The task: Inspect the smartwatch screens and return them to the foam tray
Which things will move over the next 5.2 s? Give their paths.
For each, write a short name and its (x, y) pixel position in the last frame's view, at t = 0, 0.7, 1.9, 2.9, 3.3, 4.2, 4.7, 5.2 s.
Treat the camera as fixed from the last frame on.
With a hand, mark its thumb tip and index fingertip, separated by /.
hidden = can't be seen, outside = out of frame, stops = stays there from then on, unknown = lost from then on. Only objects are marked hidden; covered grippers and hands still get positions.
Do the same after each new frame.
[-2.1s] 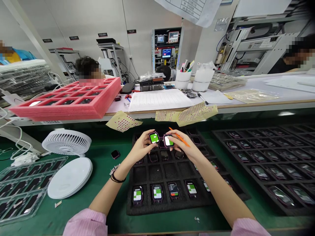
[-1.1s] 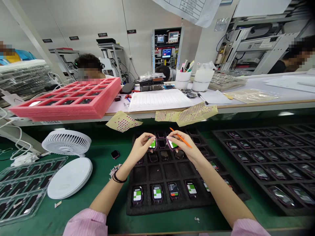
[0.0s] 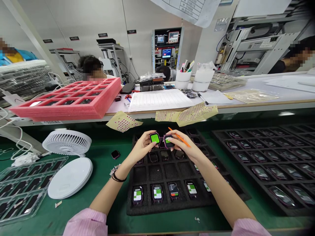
orange plastic stick: (180, 138) (174, 142) (173, 148) (169, 153) (170, 152) (200, 157) (198, 161) (196, 159)
purple smartwatch: (155, 138) (154, 147) (159, 154) (159, 149) stops
purple smartwatch: (169, 141) (160, 145) (164, 151) (163, 148) stops
left hand: (157, 142)/(156, 132) (164, 153)/(163, 139) (163, 157)/(167, 144) (163, 152)/(165, 142) (162, 151)/(165, 141) (161, 153)/(161, 141) stops
right hand: (168, 138)/(167, 136) (163, 141)/(159, 139) (163, 158)/(159, 146) (159, 154)/(161, 133) (160, 152)/(159, 133) (192, 145)/(173, 155) (188, 150)/(171, 159) (186, 147)/(170, 159)

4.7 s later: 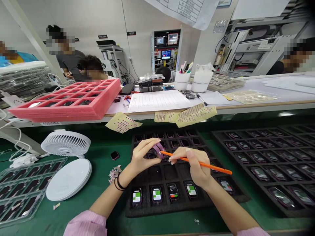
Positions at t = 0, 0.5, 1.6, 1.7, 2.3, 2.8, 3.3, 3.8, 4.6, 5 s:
orange plastic stick: (197, 163) (195, 160) (177, 147) (177, 147) (172, 157) (188, 163) (221, 163) (215, 159) (180, 140) (178, 138)
purple smartwatch: (157, 151) (158, 152) (153, 151) (153, 151) (141, 160) (138, 177) hidden hidden (140, 176) (140, 176)
purple smartwatch: (161, 149) (162, 150) (160, 147) (159, 148) (159, 157) (156, 174) stops
purple smartwatch: (198, 169) (198, 169) (198, 169) (198, 169) (198, 169) (198, 169) (199, 168) (198, 159) (159, 147) (157, 144)
purple smartwatch: (213, 167) (213, 167) (213, 167) (213, 167) (213, 167) (213, 167) (214, 166) (212, 163) (171, 144) (167, 141)
left hand: (161, 154)/(161, 142) (160, 155)/(161, 143) (164, 156)/(160, 140) (163, 155)/(159, 140) (146, 164)/(145, 150) (146, 178)/(146, 168) (200, 174)/(195, 164) (198, 167)/(195, 157) (161, 147)/(162, 138) (161, 143)/(161, 138)
right hand: (187, 151)/(170, 161) (185, 149)/(169, 160) (165, 143)/(172, 149) (166, 143)/(173, 149) (159, 157)/(170, 159) (177, 164)/(185, 167) (213, 161)/(214, 162) (209, 156)/(210, 158) (170, 143)/(169, 138) (168, 140)/(166, 135)

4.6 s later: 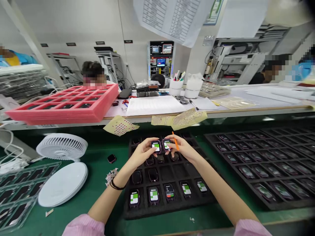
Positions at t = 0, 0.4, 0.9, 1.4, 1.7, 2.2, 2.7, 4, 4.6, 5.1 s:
left hand: (158, 147)/(159, 140) (158, 144)/(158, 139) (159, 145)/(158, 140) (157, 143)/(158, 140) (156, 141)/(157, 139) (155, 141)/(158, 139) (154, 141)/(156, 138) (154, 141)/(156, 138) (159, 147)/(157, 139) (156, 142)/(156, 137)
right hand: (167, 144)/(165, 140) (165, 141)/(162, 137) (165, 142)/(162, 138) (165, 144)/(162, 139) (166, 141)/(163, 139) (167, 140)/(164, 138) (165, 146)/(163, 136) (168, 138)/(164, 136) (169, 137)/(165, 136) (167, 141)/(164, 136)

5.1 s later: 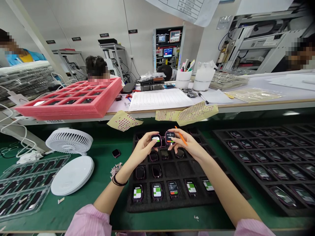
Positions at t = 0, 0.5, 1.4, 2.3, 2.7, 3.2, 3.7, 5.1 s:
left hand: (159, 139)/(159, 133) (158, 139)/(159, 134) (160, 141)/(159, 136) (161, 144)/(160, 133) (159, 139)/(159, 140) (162, 147)/(161, 136) (160, 142)/(161, 132) (158, 140)/(158, 131)
right hand: (171, 138)/(168, 132) (170, 139)/(167, 133) (170, 139)/(168, 134) (169, 143)/(169, 135) (172, 134)/(170, 136) (169, 144)/(166, 134) (171, 135)/(171, 136) (171, 142)/(167, 133)

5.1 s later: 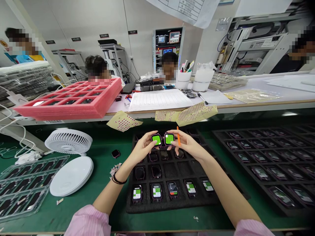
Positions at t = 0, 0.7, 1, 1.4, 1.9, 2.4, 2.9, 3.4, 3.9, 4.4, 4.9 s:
orange plastic stick: (178, 136) (180, 136) (181, 136) (183, 135) (179, 136) (171, 146) (173, 145) (172, 148) (199, 135) (201, 150) (201, 151)
purple smartwatch: (157, 140) (156, 140) (155, 140) (155, 140) (153, 137) (162, 150) (162, 152) (162, 152) (160, 148) stops
purple smartwatch: (169, 139) (174, 140) (174, 140) (175, 140) (169, 139) (167, 148) (168, 150) (167, 150) (164, 147) stops
left hand: (158, 141)/(158, 132) (159, 141)/(159, 134) (160, 142)/(158, 133) (160, 141)/(158, 133) (159, 144)/(155, 131) (162, 154)/(166, 143) (165, 156)/(168, 143) (165, 156)/(170, 144) (160, 151)/(163, 138) (162, 153)/(163, 138) (161, 154)/(163, 138)
right hand: (170, 142)/(167, 133) (170, 136)/(170, 135) (172, 135)/(171, 135) (173, 134)/(172, 135) (171, 139)/(167, 134) (164, 150)/(160, 140) (168, 155)/(161, 145) (165, 159)/(160, 145) (189, 133)/(177, 130) (196, 146)/(179, 152) (194, 147)/(178, 152)

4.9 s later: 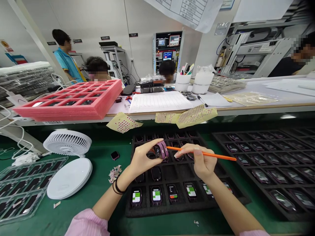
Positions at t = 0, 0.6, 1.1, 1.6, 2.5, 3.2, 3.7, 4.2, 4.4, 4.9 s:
orange plastic stick: (202, 153) (199, 156) (202, 149) (180, 147) (186, 149) (197, 165) (197, 186) (175, 181) (167, 189) (161, 189)
purple smartwatch: (161, 150) (161, 151) (162, 150) (158, 151) (149, 140) (161, 147) (169, 171) stops
purple smartwatch: (165, 149) (165, 150) (166, 149) (163, 150) (168, 150) (188, 169) (187, 170) stops
left hand: (161, 156)/(164, 141) (161, 158)/(164, 141) (162, 154)/(164, 140) (168, 158)/(165, 139) (157, 147)/(146, 133) (165, 154)/(161, 137) (174, 179)/(172, 167) (136, 192)/(135, 190) (131, 203)/(135, 191) (132, 204)/(139, 192)
right hand: (194, 149)/(178, 155) (192, 152)/(176, 159) (195, 144)/(184, 153) (165, 150)/(177, 150) (173, 147)/(184, 152) (186, 163)/(197, 168) (186, 177)/(187, 186) (167, 183)/(171, 190) (162, 190)/(165, 197) (156, 190)/(152, 186)

